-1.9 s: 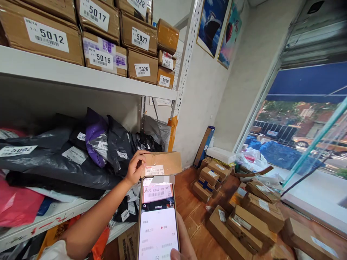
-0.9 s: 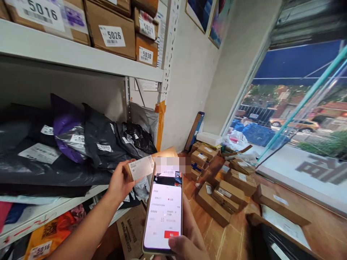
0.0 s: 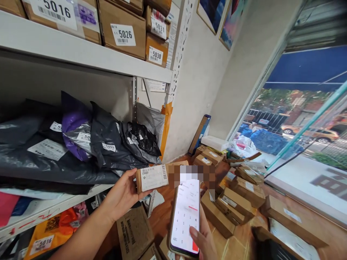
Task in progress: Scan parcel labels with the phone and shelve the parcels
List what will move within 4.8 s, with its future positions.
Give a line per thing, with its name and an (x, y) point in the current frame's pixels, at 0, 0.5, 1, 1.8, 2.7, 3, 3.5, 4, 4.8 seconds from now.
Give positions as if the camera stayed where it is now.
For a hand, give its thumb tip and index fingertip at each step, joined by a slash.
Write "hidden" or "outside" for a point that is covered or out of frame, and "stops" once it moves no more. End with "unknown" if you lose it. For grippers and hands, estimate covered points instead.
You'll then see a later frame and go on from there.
smartphone: (186, 214) (184, 215) (178, 214) (176, 214) (174, 217) (174, 214) (175, 211) (177, 217) (185, 218)
small long cardboard box with white labels: (162, 176) (154, 181) (151, 184) (149, 183) (150, 182) (151, 183) (152, 183) (160, 183) (159, 183)
left hand: (138, 170)/(146, 169) (135, 178)/(141, 172) (133, 182)/(137, 173) (131, 181)/(138, 174) (132, 181)/(138, 175) (133, 182)/(139, 175) (135, 180)/(140, 173) (141, 178)/(145, 175) (140, 178)/(144, 175)
right hand: (190, 225)/(193, 195) (180, 212)/(184, 197) (184, 221)/(183, 197) (175, 221)/(181, 197) (180, 204)/(176, 200) (182, 218)/(177, 196) (187, 228)/(181, 196) (178, 242)/(181, 199) (184, 241)/(191, 200)

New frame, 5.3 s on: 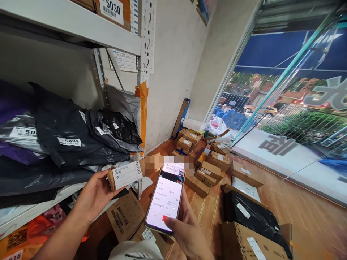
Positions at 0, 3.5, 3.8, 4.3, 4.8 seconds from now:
smartphone: (166, 198) (162, 183) (146, 192) (152, 198) (153, 199)
left hand: (111, 172)/(116, 165) (156, 182)/(154, 167) (136, 189)/(138, 185) (146, 193)/(147, 189) (146, 193)/(147, 189)

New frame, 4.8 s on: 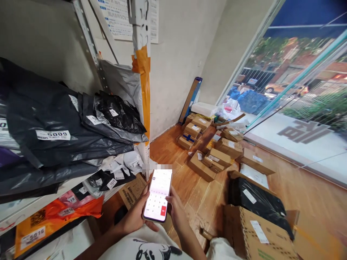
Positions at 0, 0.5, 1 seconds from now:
smartphone: (158, 194) (159, 196) (169, 201)
left hand: (150, 190)/(153, 182) (150, 204)/(149, 184) (158, 217)/(158, 188)
right hand: (166, 198)/(161, 183) (166, 207)/(162, 185) (175, 195)/(171, 190)

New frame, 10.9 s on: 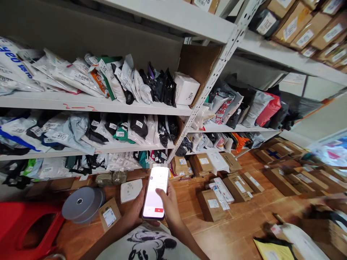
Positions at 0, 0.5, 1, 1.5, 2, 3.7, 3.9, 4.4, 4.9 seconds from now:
left hand: (143, 189)/(153, 181) (144, 190)/(149, 180) (147, 193)/(144, 180) (149, 192)/(143, 180) (147, 199)/(143, 179) (146, 202)/(144, 177) (146, 203)/(144, 177) (146, 205)/(145, 179) (144, 207)/(140, 181)
right hand: (157, 189)/(158, 180) (161, 195)/(157, 185) (162, 198)/(157, 186) (155, 207)/(157, 183) (161, 197)/(157, 183) (161, 181)/(157, 182) (161, 187)/(157, 183) (162, 198)/(156, 186) (153, 201)/(155, 187)

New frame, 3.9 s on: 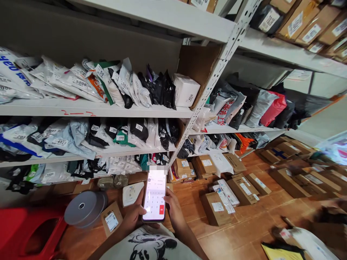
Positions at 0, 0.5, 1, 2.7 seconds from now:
smartphone: (155, 195) (155, 197) (154, 199) (199, 167)
left hand: (146, 213)/(144, 183) (146, 215)/(146, 185) (144, 217)/(140, 187) (182, 164)/(181, 163)
right hand: (162, 196)/(157, 190) (162, 207)/(157, 194) (153, 211)/(155, 195) (210, 166)/(202, 162)

